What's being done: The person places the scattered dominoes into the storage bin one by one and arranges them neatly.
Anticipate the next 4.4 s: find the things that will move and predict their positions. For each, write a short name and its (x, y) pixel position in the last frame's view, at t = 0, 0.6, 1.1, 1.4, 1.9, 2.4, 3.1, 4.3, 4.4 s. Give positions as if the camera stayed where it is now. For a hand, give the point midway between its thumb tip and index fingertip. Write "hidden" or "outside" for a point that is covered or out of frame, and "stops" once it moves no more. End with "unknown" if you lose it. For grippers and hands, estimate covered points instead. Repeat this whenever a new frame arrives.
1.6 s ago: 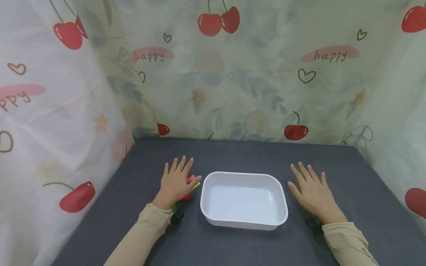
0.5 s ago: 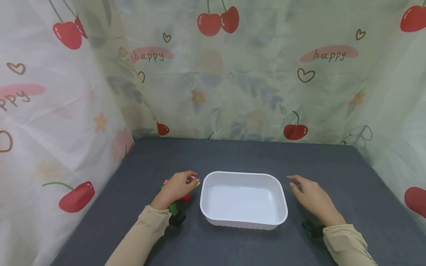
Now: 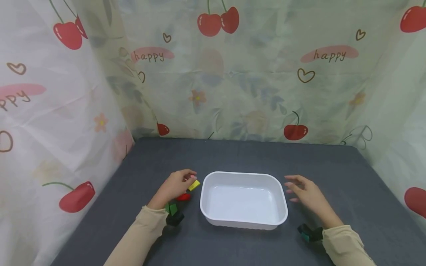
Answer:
left hand: (197, 175) (191, 173) (184, 177) (182, 179) (177, 181) (172, 178) (180, 180) (184, 185) (184, 185)
right hand: (283, 178) (279, 181) (279, 183) (279, 184) stops

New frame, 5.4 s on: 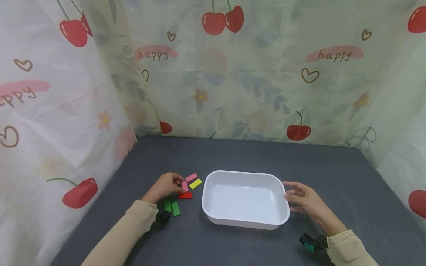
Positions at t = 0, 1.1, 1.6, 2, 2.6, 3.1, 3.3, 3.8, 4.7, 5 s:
pink domino: (184, 186) (185, 186) (185, 186) (185, 186) (184, 186) (183, 182) (185, 181) (197, 179) (241, 194) (254, 199)
left hand: (187, 184) (187, 183) (187, 183) (187, 184) (186, 183) (185, 181) (186, 179) (199, 177) (241, 192) (252, 196)

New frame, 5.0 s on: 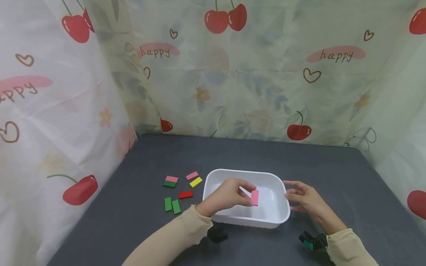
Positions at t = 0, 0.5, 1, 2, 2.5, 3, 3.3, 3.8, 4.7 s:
pink domino: (255, 197) (266, 203) (268, 203) (268, 207) stops
left hand: (253, 195) (264, 200) stops

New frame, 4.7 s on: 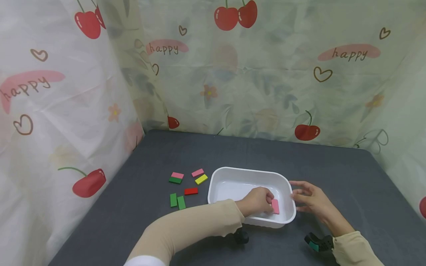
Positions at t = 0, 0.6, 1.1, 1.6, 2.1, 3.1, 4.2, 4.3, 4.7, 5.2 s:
left hand: (271, 203) (270, 201) (273, 196) (267, 183) (247, 167) (201, 152) (200, 168) stops

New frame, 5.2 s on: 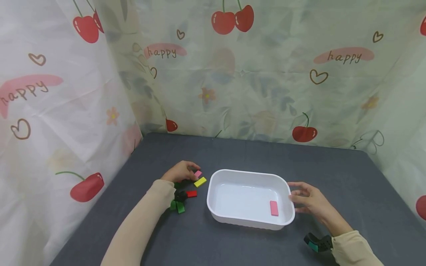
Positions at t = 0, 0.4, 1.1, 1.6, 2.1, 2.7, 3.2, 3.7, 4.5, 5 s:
pink domino: (197, 174) (196, 175) (197, 175) (195, 174) (194, 172) (196, 168) (205, 167) (221, 171) (246, 195) (256, 201)
left hand: (200, 173) (197, 173) (197, 174) (197, 173) (195, 171) (197, 167) (206, 166) (221, 171) (245, 195) (254, 200)

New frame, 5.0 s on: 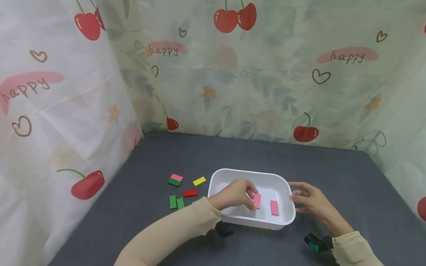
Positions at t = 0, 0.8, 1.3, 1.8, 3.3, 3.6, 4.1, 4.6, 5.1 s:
pink domino: (257, 201) (262, 205) (263, 206) (265, 208) stops
left hand: (255, 200) (259, 204) (260, 206) (262, 207) (264, 206) stops

